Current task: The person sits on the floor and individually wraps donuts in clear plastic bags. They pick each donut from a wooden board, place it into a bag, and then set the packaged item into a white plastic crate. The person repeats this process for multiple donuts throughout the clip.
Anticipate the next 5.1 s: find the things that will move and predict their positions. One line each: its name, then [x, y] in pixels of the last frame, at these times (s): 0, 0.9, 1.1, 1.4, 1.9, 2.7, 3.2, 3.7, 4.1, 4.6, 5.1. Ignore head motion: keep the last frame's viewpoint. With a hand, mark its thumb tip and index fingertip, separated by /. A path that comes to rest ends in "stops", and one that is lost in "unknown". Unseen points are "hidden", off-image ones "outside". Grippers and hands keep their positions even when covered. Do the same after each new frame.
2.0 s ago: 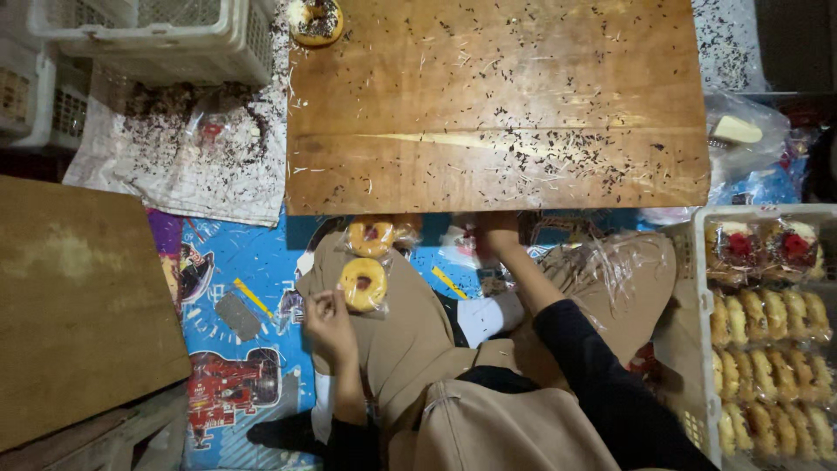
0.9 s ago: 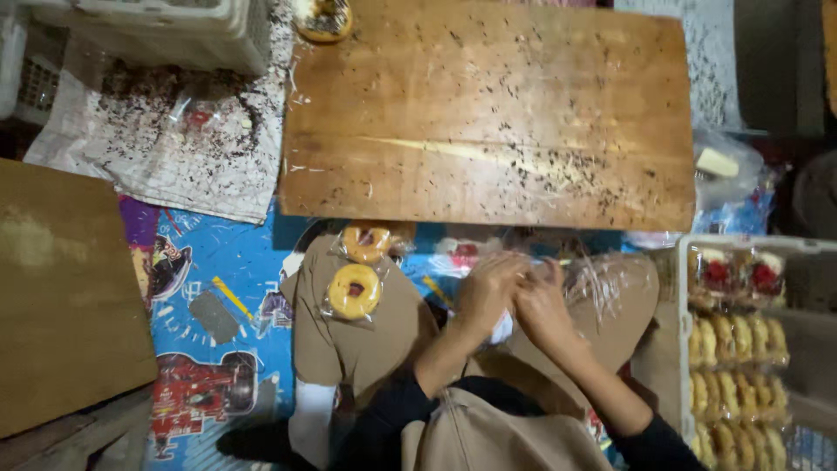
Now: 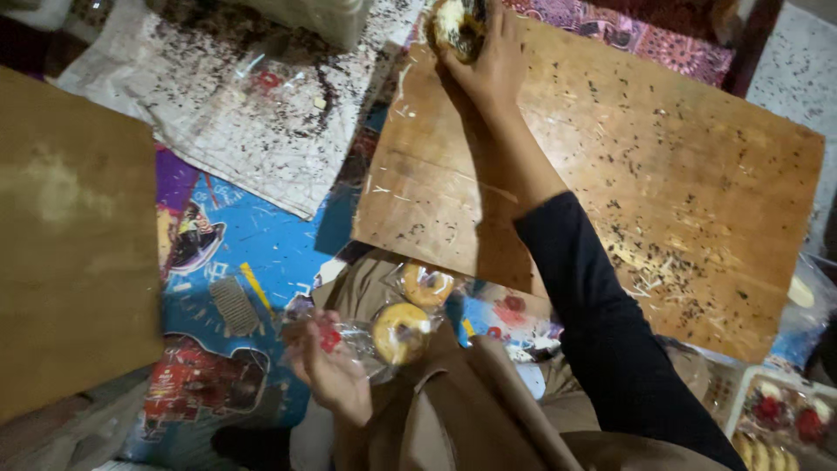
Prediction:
chocolate sprinkle and cheese donut: [460, 26] [584, 206] [584, 199] [590, 256] [610, 329] [584, 293] [556, 296] [620, 373] [614, 453] [625, 444] [509, 450]
clear plastic bag with red logo: [327, 340] [417, 293] [424, 284] [458, 227] [510, 252] [553, 268] [533, 277] [590, 345] [581, 420] [584, 404] [482, 428]
left hand: [310, 328]/[305, 320] [385, 286]/[401, 268] [382, 276]/[409, 261] [424, 214]/[446, 211] [476, 247]/[493, 221] [559, 298]/[580, 240] [542, 298]/[559, 245] [500, 315]/[491, 286] [576, 373]/[578, 360] [569, 423]/[580, 418] [472, 375]/[467, 370]
right hand: [442, 49]/outside [525, 214]/[630, 205] [536, 196]/[629, 186] [558, 265]/[667, 242] [563, 319]/[666, 288] [547, 301]/[661, 259] [544, 309]/[634, 262] [597, 335]/[669, 297] [619, 398]/[672, 345] [559, 415]/[572, 407] [535, 415]/[537, 378]

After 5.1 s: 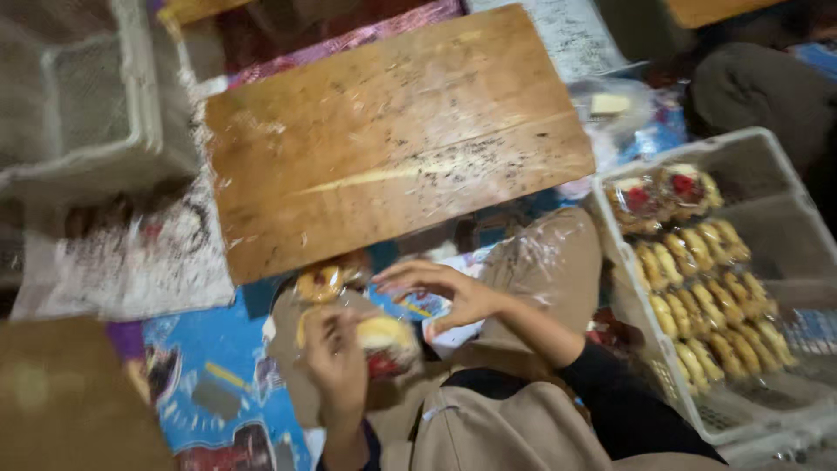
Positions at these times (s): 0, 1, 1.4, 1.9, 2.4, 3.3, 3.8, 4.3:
chocolate sprinkle and cheese donut: [383, 345] [383, 372] [394, 386] [402, 343] [458, 277] hidden hidden hidden
clear plastic bag with red logo: [383, 351] [384, 374] [396, 386] [402, 346] [457, 279] hidden hidden hidden
wrapped donut: [309, 328] [309, 328] [309, 328] [318, 331] [432, 313] [754, 209] [735, 196] [714, 181]
left hand: [345, 316]/[344, 316] [368, 399]/[369, 402] [381, 414]/[381, 421] [324, 369]/[316, 332] [404, 326]/[399, 308] [415, 276]/[435, 271] [291, 306]/[290, 301] [348, 296]/[293, 290]
right hand: [433, 320]/[418, 292] [410, 350]/[411, 355] [427, 368]/[417, 354] [413, 360]/[403, 330] [472, 284]/[482, 267] [777, 195]/[789, 210] unknown

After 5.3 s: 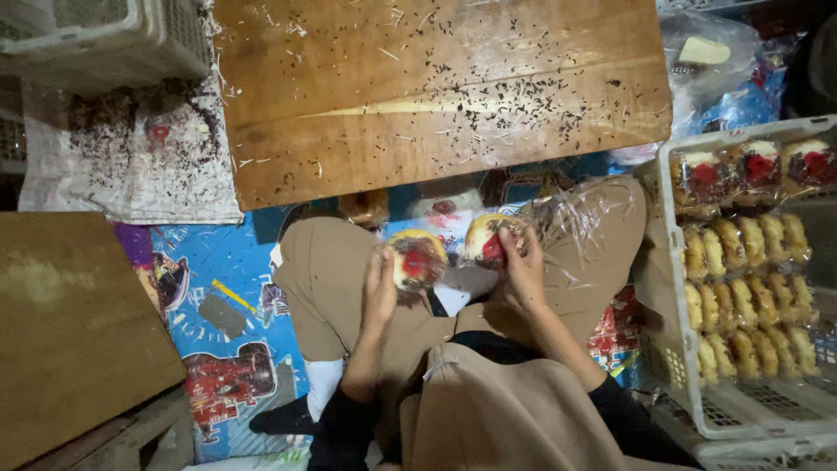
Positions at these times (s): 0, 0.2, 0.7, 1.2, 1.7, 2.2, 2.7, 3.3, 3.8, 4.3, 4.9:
wrapped donut: [416, 259] [449, 255] [622, 252] [704, 256] [706, 246] stops
wrapped donut: [493, 241] [529, 234] [593, 281] hidden hidden hidden hidden hidden hidden hidden hidden
pair of wrapped donuts: [364, 207] [364, 207] [364, 207] [364, 207] [366, 201] [469, 256] [783, 251] stops
wooden board with scattered sprinkles: [442, 79] [442, 79] [442, 79] [442, 79] [442, 79] [442, 79] [442, 79] [446, 62] outside outside outside
left hand: [387, 248]/[395, 236] [396, 244]/[430, 231] [514, 261]/[514, 229] [353, 230]/[343, 220] [383, 214]/[383, 191] [473, 291]/[448, 209] [572, 279]/[564, 223] [241, 165]/[217, 174] [248, 154]/[271, 173] [153, 129]/[163, 131] [253, 82]/[256, 104]
right hand: [500, 230]/[502, 220] [546, 225]/[539, 215] [653, 252]/[644, 244] [714, 254]/[740, 257] [783, 274]/[796, 271] [520, 295]/[557, 224] [786, 265]/[789, 263] [640, 175]/[628, 171] [700, 13]/outside outside outside

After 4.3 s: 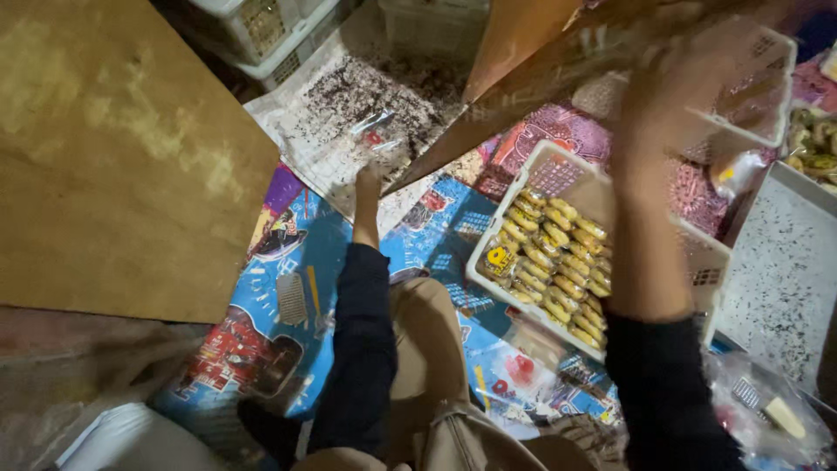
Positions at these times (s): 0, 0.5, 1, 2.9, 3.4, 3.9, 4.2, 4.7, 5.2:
wooden board with scattered sprinkles: [582, 65] [528, 51] [617, 37] hidden hidden hidden hidden hidden hidden
left hand: [377, 145]/[376, 148] [470, 178]/[455, 188] [459, 185]/[457, 173] [217, 261]/[203, 263] unknown
right hand: [680, 47]/outside [614, 4]/outside outside [359, 371]/[323, 338] outside [757, 425]/[778, 398] [428, 365]/[425, 354] [445, 450]/[439, 430] [599, 380]/[611, 374]

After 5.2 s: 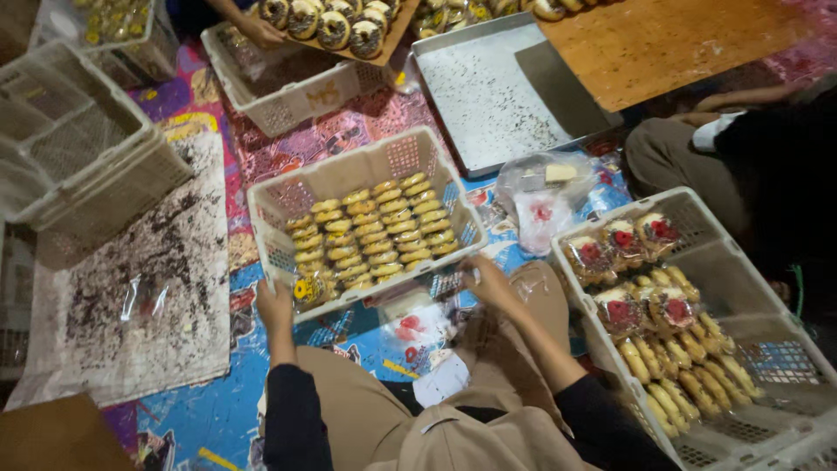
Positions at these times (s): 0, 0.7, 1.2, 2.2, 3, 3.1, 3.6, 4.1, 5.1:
left hand: [278, 264]/[267, 266] [283, 268]/[268, 279] [280, 266]/[266, 281] [277, 267]/[264, 283] [275, 268]/[262, 285] [275, 268]/[262, 285] [276, 268]/[264, 285] [275, 268]/[258, 282] [382, 248]/[358, 221]
right hand: [454, 277]/[458, 265] [466, 212]/[479, 204] [464, 214]/[474, 212] [457, 223]/[472, 210] [456, 221]/[469, 213] [456, 222]/[469, 213] [458, 222]/[470, 213] [457, 223]/[470, 213] [395, 254]/[399, 237]

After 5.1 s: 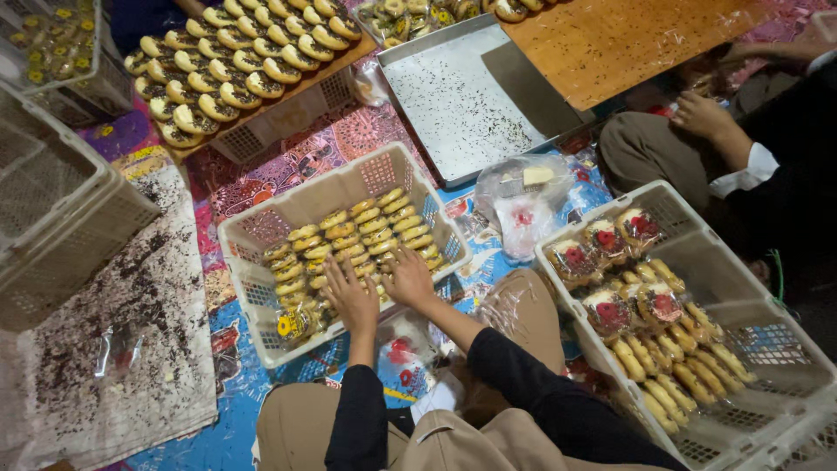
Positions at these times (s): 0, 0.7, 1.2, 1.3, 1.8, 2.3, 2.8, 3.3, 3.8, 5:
wooden board loaded with donuts: hidden hidden hidden hidden hidden hidden hidden [636, 4] [587, 67] [462, 153]
left hand: [367, 269]/[339, 244] [369, 270]/[348, 244] [369, 270]/[352, 246] [369, 269]/[353, 246] [368, 269]/[358, 256] [367, 266]/[358, 252] [376, 258]/[369, 246] [539, 151]/[544, 140] [581, 163]/[578, 148] [411, 268]/[409, 236]
right hand: [381, 274]/[384, 255] [379, 274]/[390, 267] [379, 274]/[390, 269] [379, 273]/[390, 269] [381, 273]/[392, 273] [381, 261]/[383, 255] [531, 272]/[523, 265] [620, 265]/[612, 253] [764, 123]/[748, 119] [592, 145]/[573, 139]

